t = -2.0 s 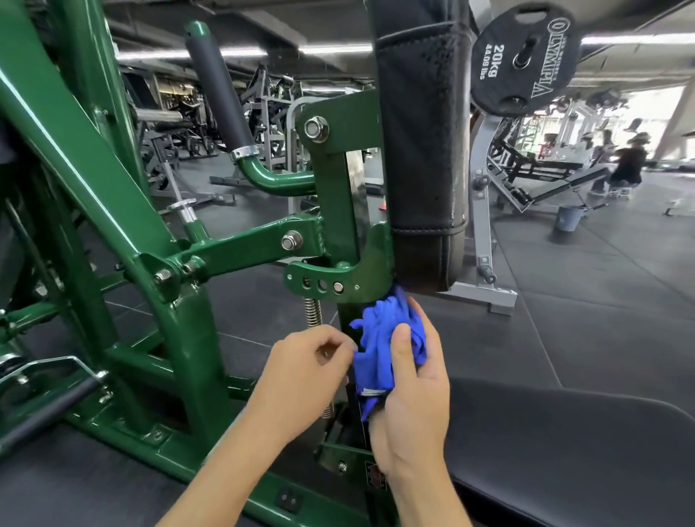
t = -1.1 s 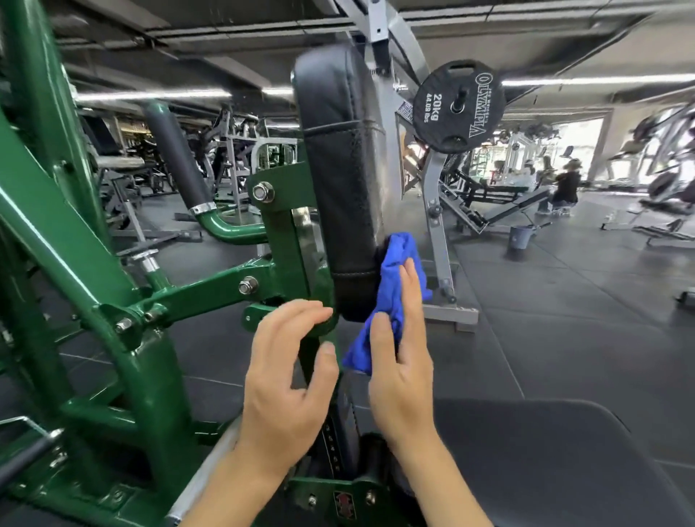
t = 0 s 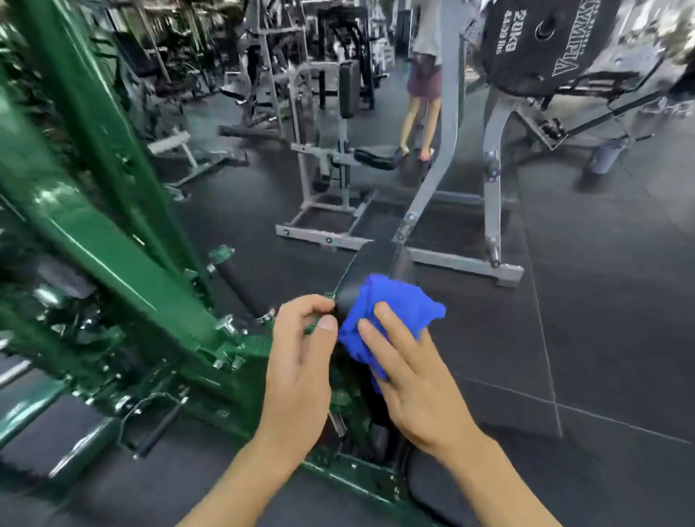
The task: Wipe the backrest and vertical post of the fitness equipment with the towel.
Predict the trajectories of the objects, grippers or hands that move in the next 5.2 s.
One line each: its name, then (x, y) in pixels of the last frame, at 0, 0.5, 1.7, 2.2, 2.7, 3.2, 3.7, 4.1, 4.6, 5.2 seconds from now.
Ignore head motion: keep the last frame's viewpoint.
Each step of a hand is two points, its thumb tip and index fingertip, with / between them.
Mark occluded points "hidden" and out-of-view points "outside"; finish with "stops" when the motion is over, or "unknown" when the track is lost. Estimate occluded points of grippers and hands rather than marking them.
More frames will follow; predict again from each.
blue towel: (389, 312) (369, 279) (388, 249) (403, 250) (420, 294) (409, 268) (419, 317) (419, 319) (409, 304) (414, 325)
left hand: (328, 323)/(332, 307) (318, 277)/(339, 290) (350, 279)/(346, 279) (347, 279)/(345, 279) (344, 283)/(339, 276) (342, 283)/(337, 281) (345, 284)/(340, 279) (343, 283)/(342, 278) (346, 278)/(338, 280) (347, 277)/(344, 275)
right hand: (378, 357)/(357, 320) (368, 332)/(344, 303) (398, 276)/(367, 235) (410, 262)/(386, 231) (422, 281)/(399, 280) (421, 313)/(399, 266) (420, 317)/(416, 302) (417, 322)/(414, 310) (415, 325)/(407, 311) (411, 328)/(411, 317)

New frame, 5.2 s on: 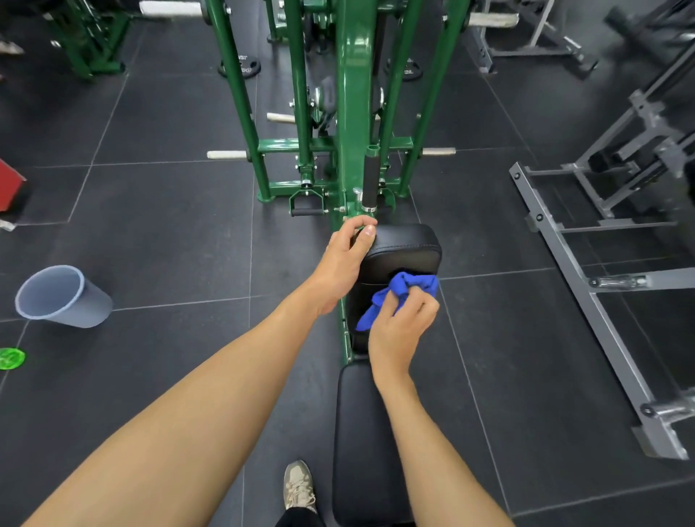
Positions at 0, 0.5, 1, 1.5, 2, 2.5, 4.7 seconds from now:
blue towel: (397, 294) (394, 317) (388, 328) (370, 325) (390, 326) (394, 324) (366, 314)
right hand: (392, 292)/(403, 291) (407, 308)/(413, 304) (392, 325)/(397, 323) (360, 326)/(366, 324) (384, 328)/(389, 325) (396, 320)/(397, 319) (377, 310)/(363, 299)

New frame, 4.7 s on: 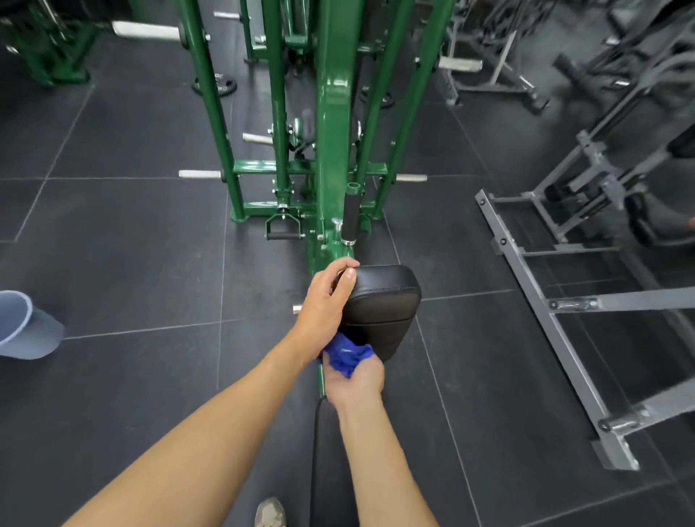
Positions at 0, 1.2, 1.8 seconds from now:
blue towel: (347, 353) (393, 247) (355, 258)
left hand: (351, 269)/(362, 265) (360, 240)/(351, 265) (345, 245)/(339, 266)
right hand: (358, 348)/(345, 337) (391, 241)/(394, 255) (358, 265)/(355, 266)

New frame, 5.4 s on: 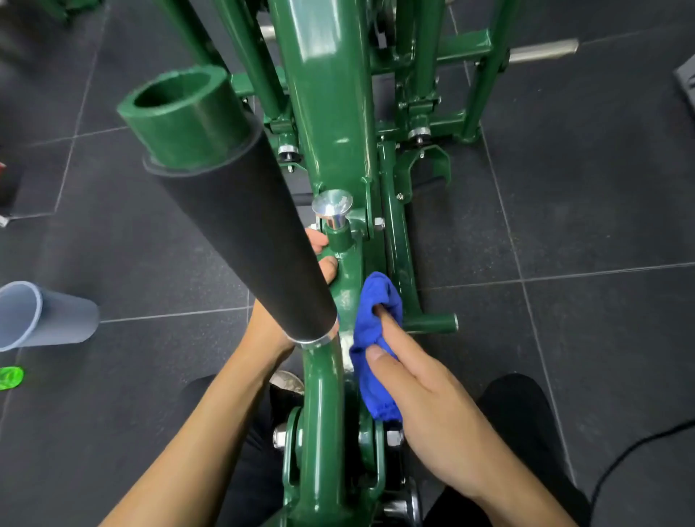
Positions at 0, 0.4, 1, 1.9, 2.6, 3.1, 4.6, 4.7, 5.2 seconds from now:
blue towel: (376, 339) (363, 292) (368, 268) (365, 139) outside outside hidden outside hidden
right hand: (368, 351)/(358, 313) (332, 306)/(349, 249) (344, 283)/(369, 233) (347, 139)/(374, 107) outside outside unknown

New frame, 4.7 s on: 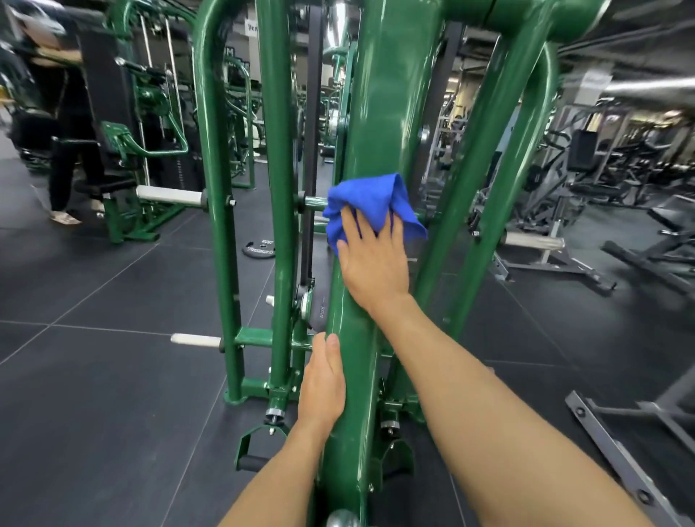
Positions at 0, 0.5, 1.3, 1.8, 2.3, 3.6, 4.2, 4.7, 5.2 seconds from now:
blue towel: (372, 206) (398, 57) (363, 287) (359, 273) (339, 338) outside outside outside outside
left hand: (332, 335)/(338, 358) (332, 335)/(337, 358) (330, 336)/(340, 352) (308, 342)/(332, 346) (284, 395)/(305, 401) outside (328, 425)/(360, 457) outside outside
right hand: (347, 237)/(353, 204) (362, 82)/(377, 28) (339, 312)/(344, 285) (332, 312)/(331, 285) (325, 384)/(327, 372) outside outside outside outside

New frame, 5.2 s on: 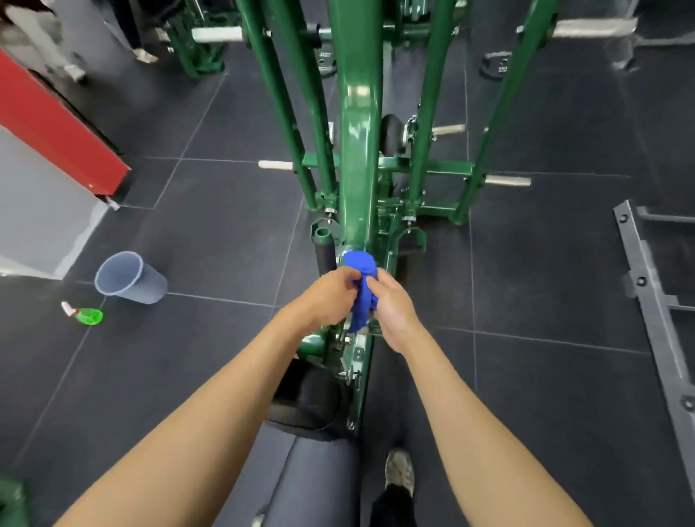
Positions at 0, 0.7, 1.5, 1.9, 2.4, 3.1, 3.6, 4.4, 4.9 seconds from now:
blue towel: (361, 285) (364, 303) (367, 311) (350, 318) (355, 333) (349, 356) (342, 363) (351, 359) (344, 367)
left hand: (351, 291)/(361, 284) (355, 319)/(368, 312) (393, 325)/(364, 306) (371, 335)/(351, 334) (369, 350)/(358, 347) (365, 376)/(352, 376) (357, 377)/(353, 376) (363, 388)/(353, 388) (350, 396)/(351, 397)
right hand: (371, 286)/(358, 276) (370, 298)/(350, 295) (362, 307)/(348, 302) (351, 324)/(338, 314) (354, 336)/(349, 323) (349, 368)/(337, 363) (335, 370)/(337, 371) (354, 364)/(350, 369) (348, 392)/(337, 368)

